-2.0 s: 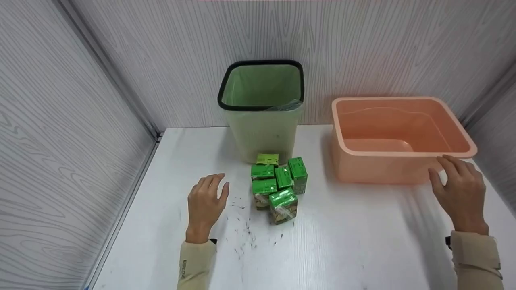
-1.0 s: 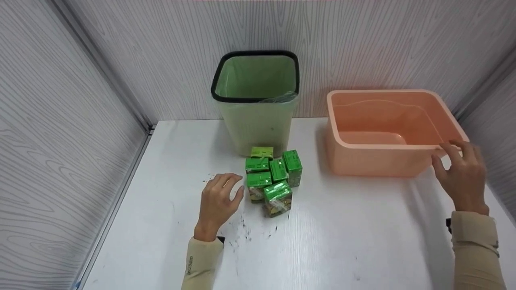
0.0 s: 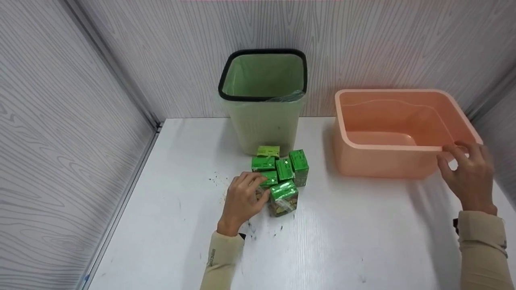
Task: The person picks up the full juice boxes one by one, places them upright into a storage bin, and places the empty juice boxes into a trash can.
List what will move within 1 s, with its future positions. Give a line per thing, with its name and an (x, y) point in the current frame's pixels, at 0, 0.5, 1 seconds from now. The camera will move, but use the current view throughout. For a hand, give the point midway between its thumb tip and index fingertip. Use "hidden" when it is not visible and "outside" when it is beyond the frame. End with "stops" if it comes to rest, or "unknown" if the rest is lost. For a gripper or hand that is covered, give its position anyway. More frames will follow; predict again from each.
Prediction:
left hand: (265, 180) (271, 186) (278, 188)

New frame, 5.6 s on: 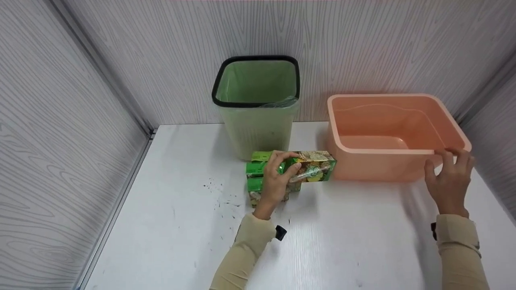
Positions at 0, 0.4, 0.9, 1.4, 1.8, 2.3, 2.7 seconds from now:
green juice box: (311, 167) (316, 160) (324, 153) (333, 143) (341, 137) (347, 128) (347, 127)
left hand: (297, 156) (300, 148) (308, 141) (316, 129) (326, 123) (333, 114) (336, 112)

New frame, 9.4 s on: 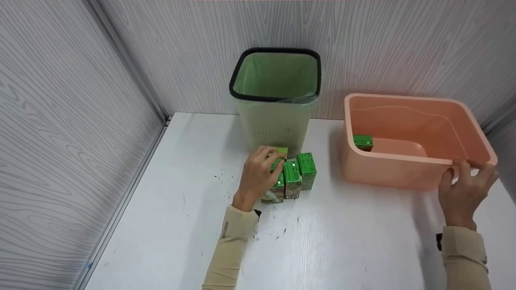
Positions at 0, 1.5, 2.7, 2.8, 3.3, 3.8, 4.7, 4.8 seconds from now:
green juice box: (275, 188) (276, 187) (274, 193) (275, 194) (285, 196) (294, 190) (306, 179) (307, 177)
left hand: (280, 155) (277, 177) (270, 188) (270, 188) (277, 185) (282, 179) (295, 169) (295, 169)

